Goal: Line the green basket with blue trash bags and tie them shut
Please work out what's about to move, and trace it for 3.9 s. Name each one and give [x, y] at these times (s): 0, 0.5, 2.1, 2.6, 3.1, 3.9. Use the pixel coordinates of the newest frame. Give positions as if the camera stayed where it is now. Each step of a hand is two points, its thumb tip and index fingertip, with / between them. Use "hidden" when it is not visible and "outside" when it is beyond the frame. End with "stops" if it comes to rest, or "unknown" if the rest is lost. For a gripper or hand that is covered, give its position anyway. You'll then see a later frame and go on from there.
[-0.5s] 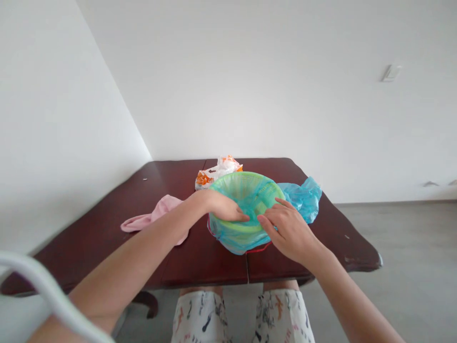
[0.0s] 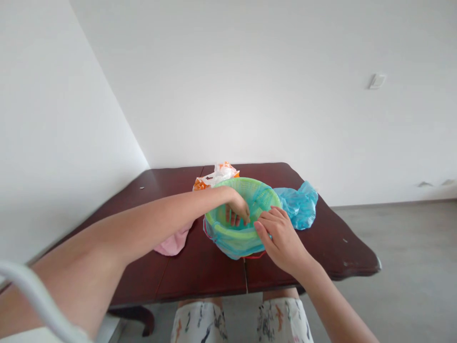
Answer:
white and orange plastic bag: [211, 180] [211, 180] [204, 185] [193, 175] [200, 175] [198, 174]
left hand: [259, 207]/[251, 205] [253, 214]/[249, 211] [196, 192]/[192, 189] [187, 187]/[182, 186] stops
right hand: [254, 222]/[260, 239] [257, 231]/[250, 221] unknown

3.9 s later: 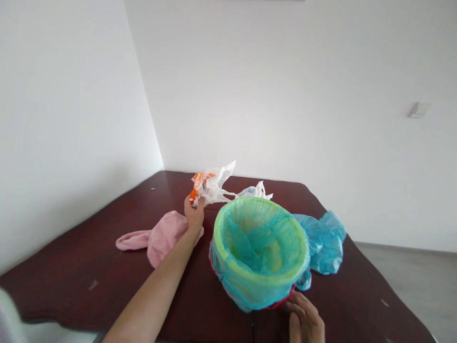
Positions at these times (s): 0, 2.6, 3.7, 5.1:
white and orange plastic bag: [211, 186] [261, 200] [257, 217] [256, 216]
right hand: [291, 310]/[294, 299] [257, 228]/[249, 195] [255, 226]/[253, 194] [275, 207]/[277, 212]

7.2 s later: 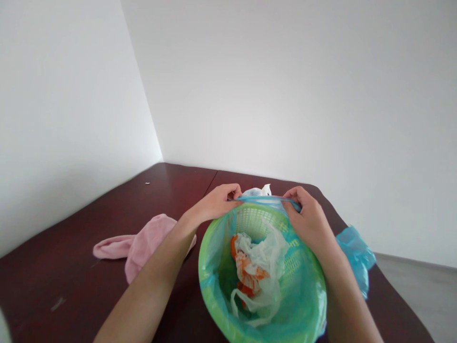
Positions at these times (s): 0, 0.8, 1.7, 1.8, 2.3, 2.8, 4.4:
blue drawstring trash bag: [263, 272] [256, 236] [257, 221] [256, 215] [250, 228] [247, 232] [271, 245]
left hand: [245, 201]/[235, 200] [221, 174]/[217, 193] [213, 179]/[218, 160] [215, 175]/[217, 159] [217, 192]/[220, 188] [215, 182]/[229, 194] [224, 214]/[212, 217]
right hand: [284, 200]/[284, 201] [295, 209]/[309, 233] [330, 193]/[336, 186] [326, 192]/[337, 181] [298, 219]/[285, 221] [268, 276]/[265, 286] [359, 204]/[361, 207]

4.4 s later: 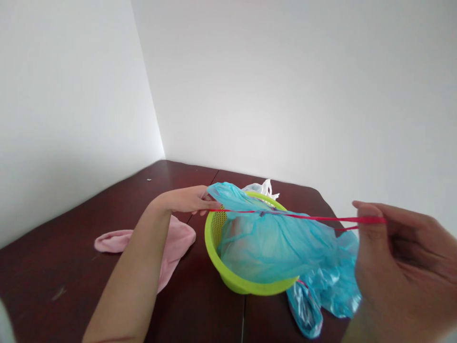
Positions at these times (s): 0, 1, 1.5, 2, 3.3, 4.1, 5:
blue drawstring trash bag: [271, 240] [263, 227] [278, 242] [296, 257] [246, 261] [245, 270] [250, 272]
left hand: [225, 211]/[213, 213] [210, 157]/[195, 124] [205, 155]/[208, 128] [249, 196]/[247, 152] [257, 189]/[262, 213] [237, 181]/[273, 194] [276, 230]/[243, 250]
right hand: [356, 202]/[359, 205] [304, 252]/[347, 186] outside/[373, 207] [401, 223]/outside [252, 230]/[268, 251] [243, 233]/[241, 243] [259, 226]/[255, 234]

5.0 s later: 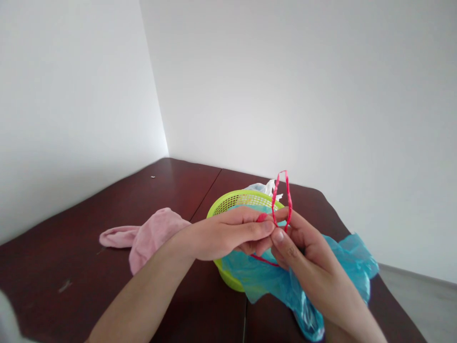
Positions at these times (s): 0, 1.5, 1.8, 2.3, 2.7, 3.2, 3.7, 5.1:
blue drawstring trash bag: [261, 274] [260, 263] [256, 259] [260, 265] [257, 250] [248, 247] [259, 269] [259, 251]
left hand: [288, 232]/[253, 251] [277, 231]/[268, 231] [273, 198]/[275, 217] [279, 205]/[280, 238] [263, 183]/[287, 201] [251, 178]/[257, 210] [270, 236]/[300, 221] [259, 223]/[270, 223]

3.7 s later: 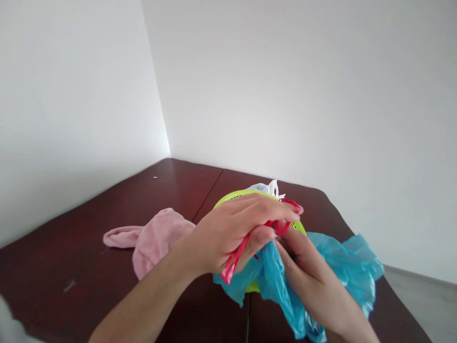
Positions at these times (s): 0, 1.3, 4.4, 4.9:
green plastic basket: [253, 238] [253, 238] [255, 259] [262, 285]
blue drawstring trash bag: [264, 272] [264, 252] hidden hidden
pink cloth: [159, 239] [159, 239] [273, 197] [238, 267]
left hand: [276, 238]/[306, 222] [262, 224]/[274, 224] [247, 292]/[221, 219] [241, 300]/[220, 256]
right hand: [257, 244]/[247, 231] [264, 234]/[265, 210] [264, 212]/[258, 197] [247, 252]/[234, 257]

